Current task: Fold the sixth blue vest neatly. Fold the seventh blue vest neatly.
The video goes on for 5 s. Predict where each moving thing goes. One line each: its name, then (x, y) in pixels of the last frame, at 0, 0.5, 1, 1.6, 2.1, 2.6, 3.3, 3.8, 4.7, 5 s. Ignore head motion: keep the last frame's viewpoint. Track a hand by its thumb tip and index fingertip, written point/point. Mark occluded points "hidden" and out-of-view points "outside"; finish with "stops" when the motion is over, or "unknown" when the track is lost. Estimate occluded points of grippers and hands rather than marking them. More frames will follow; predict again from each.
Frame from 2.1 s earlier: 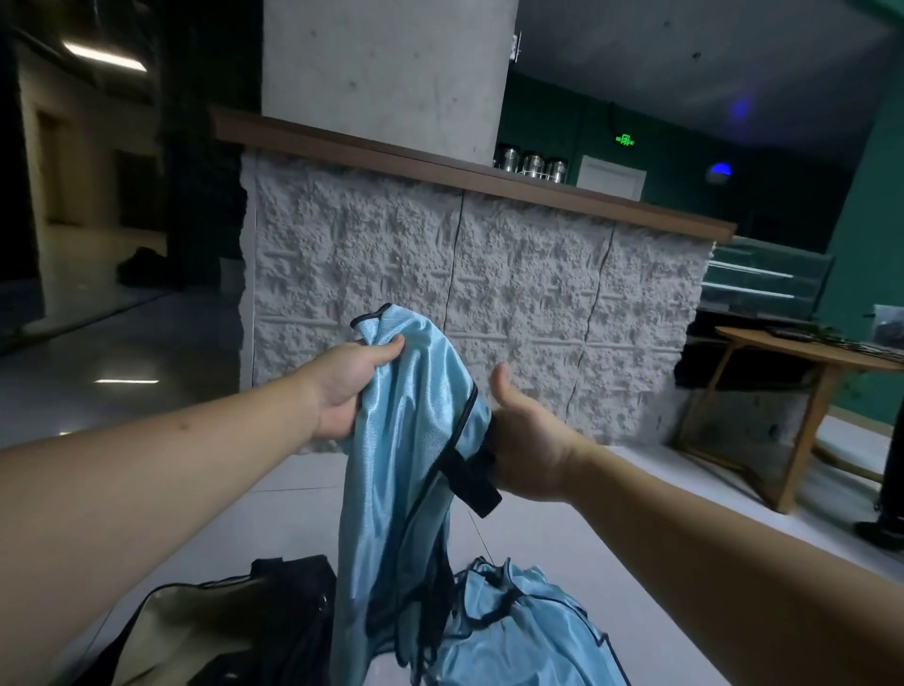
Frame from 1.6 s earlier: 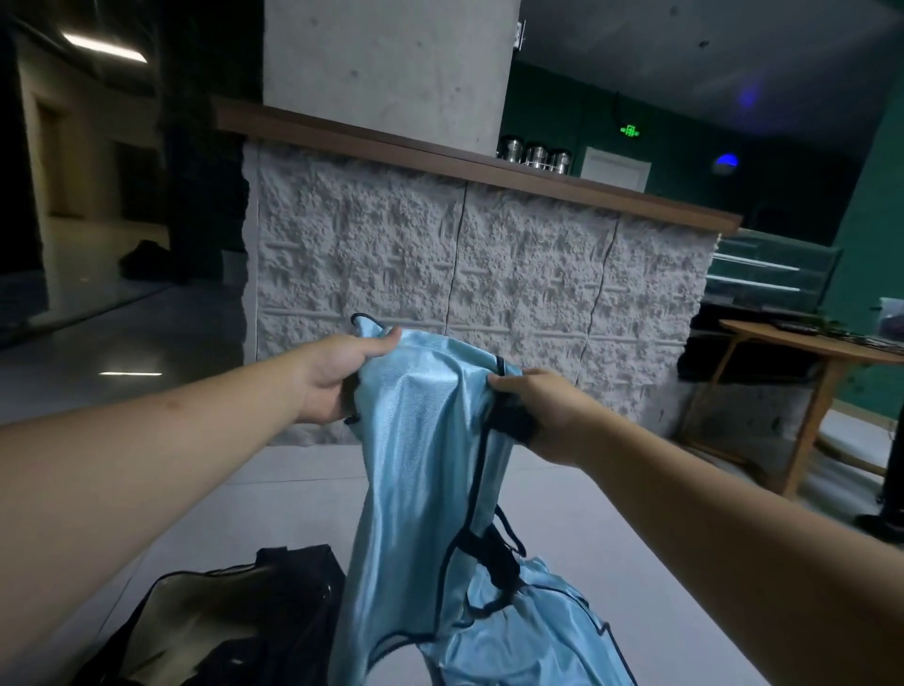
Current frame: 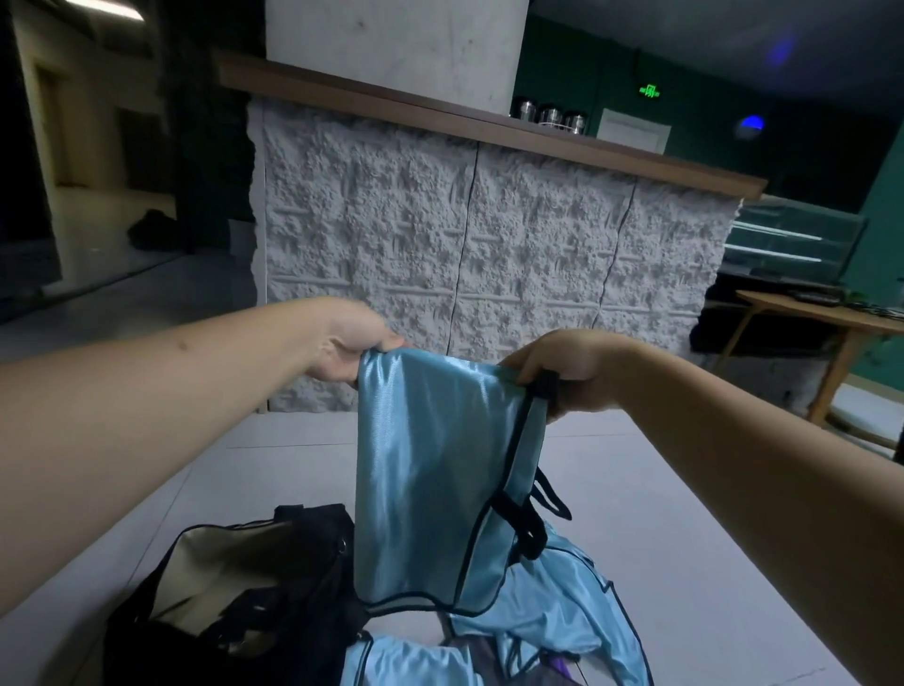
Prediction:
light blue vest with black trim: (441, 478) (448, 504) (434, 528) outside outside outside outside stops
light blue vest with black trim: (558, 601) (558, 601) (558, 601) (558, 601) (558, 601) (558, 601) (558, 601) (499, 550) (500, 521) (498, 531)
left hand: (398, 346)/(407, 368) (403, 407)/(396, 399) (399, 433)/(395, 439) (348, 614)/(365, 614) outside outside outside outside (471, 616)/(476, 600) (441, 593)/(454, 582)
right hand: (528, 387)/(496, 389) (512, 443)/(513, 429) (514, 480)/(513, 485) (494, 620)/(495, 626) outside outside outside (525, 591)/(543, 574) (492, 616)/(497, 625) (551, 641)/(574, 593)

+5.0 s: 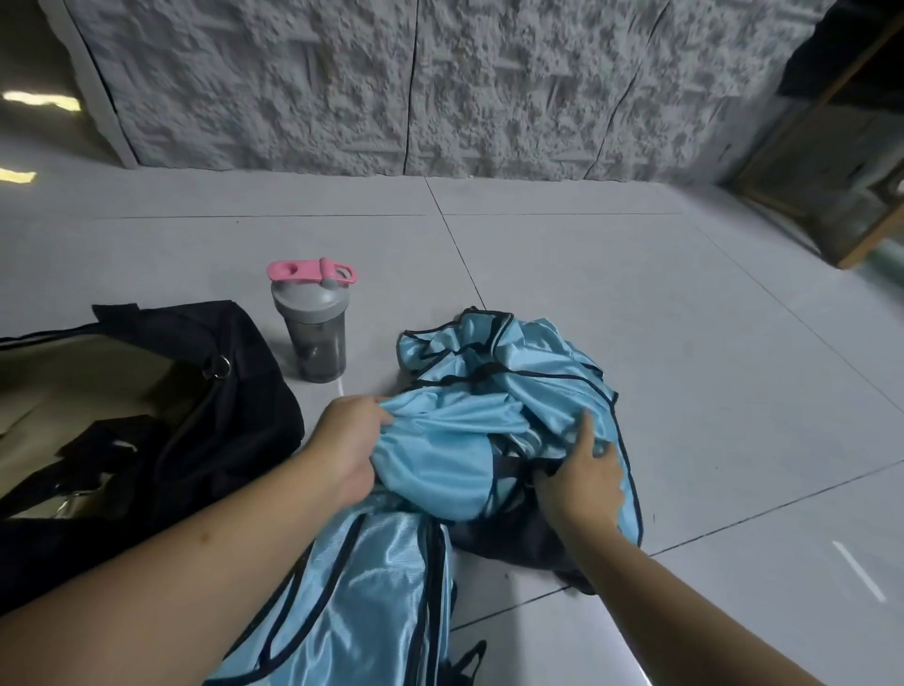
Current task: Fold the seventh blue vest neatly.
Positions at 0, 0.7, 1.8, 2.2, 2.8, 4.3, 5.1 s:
light blue vest with black trim: (487, 431) (442, 445) (406, 532) (401, 541) (388, 555) (407, 443) hidden
left hand: (388, 432)/(409, 416) (441, 392)/(421, 427) (419, 380)/(378, 369) (371, 388)/(364, 395) (355, 470)/(359, 479) outside unknown
right hand: (544, 475)/(582, 419) (389, 550)/(404, 552) (393, 526)/(385, 501) (401, 484)/(431, 479) (429, 471)/(443, 497) outside/(650, 68) unknown

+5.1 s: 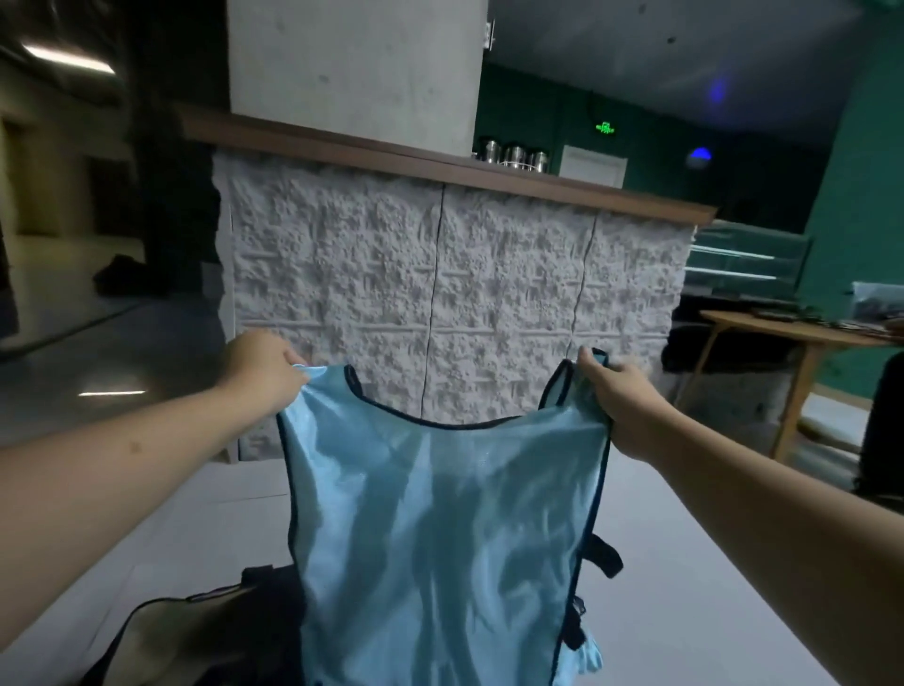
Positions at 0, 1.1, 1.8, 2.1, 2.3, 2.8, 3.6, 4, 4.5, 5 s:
light blue vest with black trim: (441, 545) (438, 565) (433, 561) (432, 555) (429, 554) (423, 556) (460, 544) (465, 528) (465, 513) (418, 520)
left hand: (296, 376)/(305, 374) (286, 401)/(288, 368) (323, 319)/(314, 332) (316, 317)/(321, 325) (331, 311)/(342, 318) (417, 297)/(439, 300) (426, 314)/(417, 324) (495, 470)/(469, 415) (469, 509)/(432, 486) (408, 435)/(397, 400)
right hand: (564, 349)/(567, 379) (587, 345)/(585, 350) (596, 300)/(594, 307) (587, 290)/(590, 300) (575, 277)/(580, 290) (497, 304)/(502, 316) (477, 300)/(466, 302) (503, 279)/(504, 289) (512, 279)/(514, 289) (545, 314)/(545, 316)

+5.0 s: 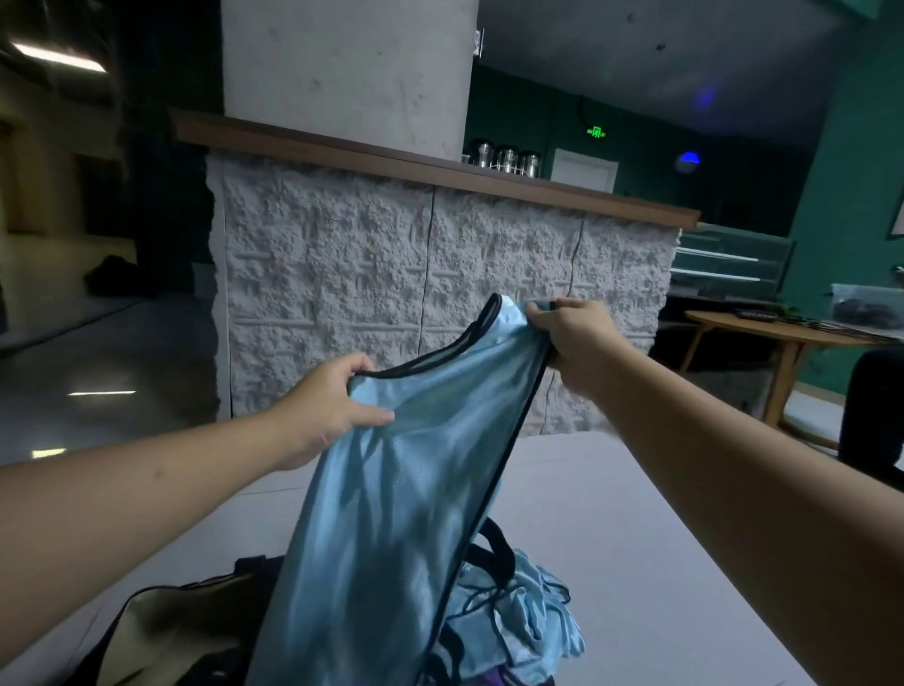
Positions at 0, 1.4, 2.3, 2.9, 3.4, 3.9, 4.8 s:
light blue vest with black trim: (403, 502) (405, 486) (382, 499) (375, 480) (380, 506) (368, 492) (378, 538)
left hand: (394, 424)/(383, 391) (382, 321)/(410, 349) (363, 349)/(387, 363) (357, 345)/(382, 356) (344, 339)/(368, 354) (350, 337)/(374, 355) (379, 403)/(369, 342)
right hand: (522, 311)/(522, 312) (519, 363)/(431, 415) (445, 393)/(441, 419) (417, 414)/(409, 428) (450, 376)/(438, 404) (420, 409)/(417, 425) (442, 427)/(418, 380)

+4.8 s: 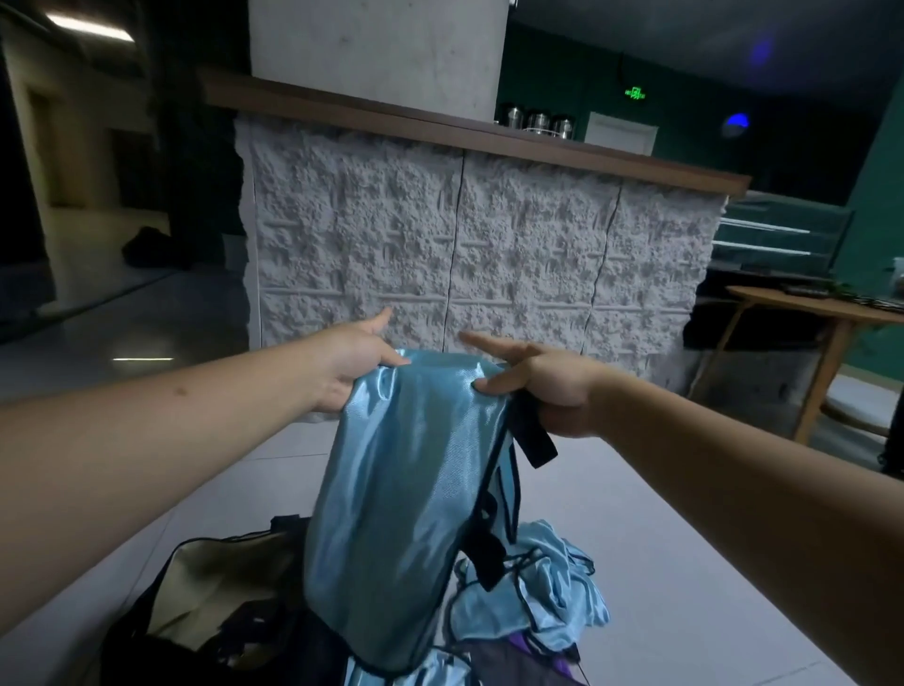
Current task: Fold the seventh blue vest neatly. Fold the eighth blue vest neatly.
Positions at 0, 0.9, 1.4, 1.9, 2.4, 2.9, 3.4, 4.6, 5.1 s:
light blue vest with black trim: (412, 502) (420, 526) (409, 497) (441, 574) (408, 639) outside outside (425, 631) (425, 631)
light blue vest with black trim: (540, 587) (540, 587) (540, 587) (540, 587) (540, 587) (540, 587) (540, 587) (540, 587) (492, 531)
left hand: (413, 369)/(402, 308) (416, 401)/(445, 381) (418, 379)/(429, 368) (410, 449)/(394, 444) (382, 571)/(379, 574) (366, 659)/(363, 658) (383, 650)/(386, 614) outside (468, 635)/(459, 619)
right hand: (478, 394)/(453, 347) (476, 480)/(479, 465) (493, 430)/(487, 428) (504, 471)/(485, 473) (485, 587)/(481, 593) (454, 685)/outside (465, 669)/(459, 642) (440, 644)/(439, 629) (530, 602)/(520, 598)

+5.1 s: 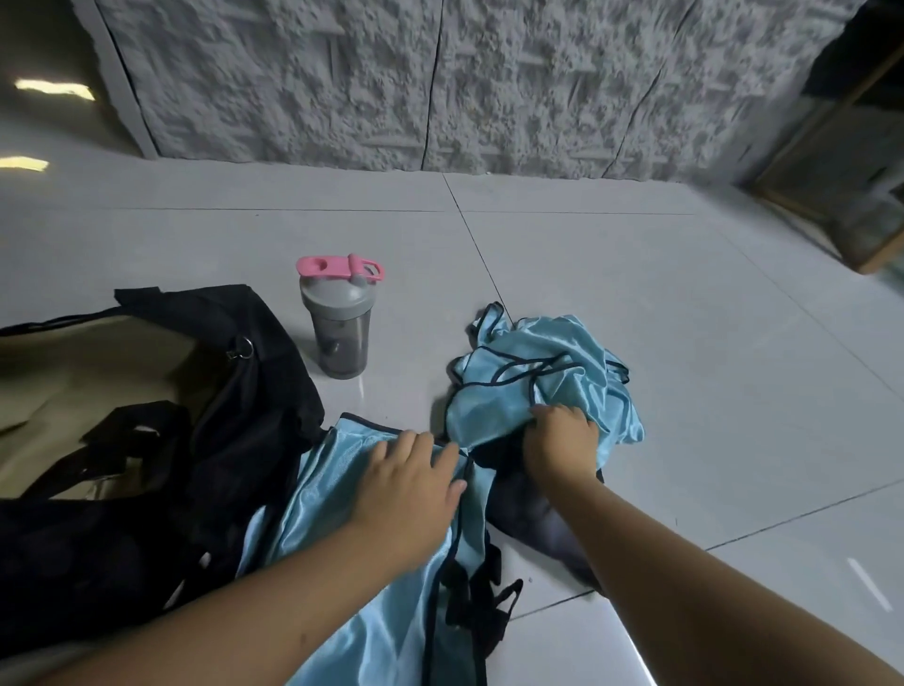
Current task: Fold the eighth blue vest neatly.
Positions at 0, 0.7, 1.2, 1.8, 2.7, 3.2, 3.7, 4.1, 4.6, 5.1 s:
light blue vest with black trim: (544, 379) (545, 372) (518, 364) (619, 339) hidden hidden hidden hidden hidden hidden
left hand: (457, 480)/(445, 452) (430, 412)/(447, 381) (397, 396)/(400, 346) (375, 351)/(372, 322) outside (615, 133)/(621, 137) unknown
right hand: (545, 430)/(529, 420) (515, 400)/(531, 370) (503, 425)/(497, 412) (531, 317)/(524, 290) unknown

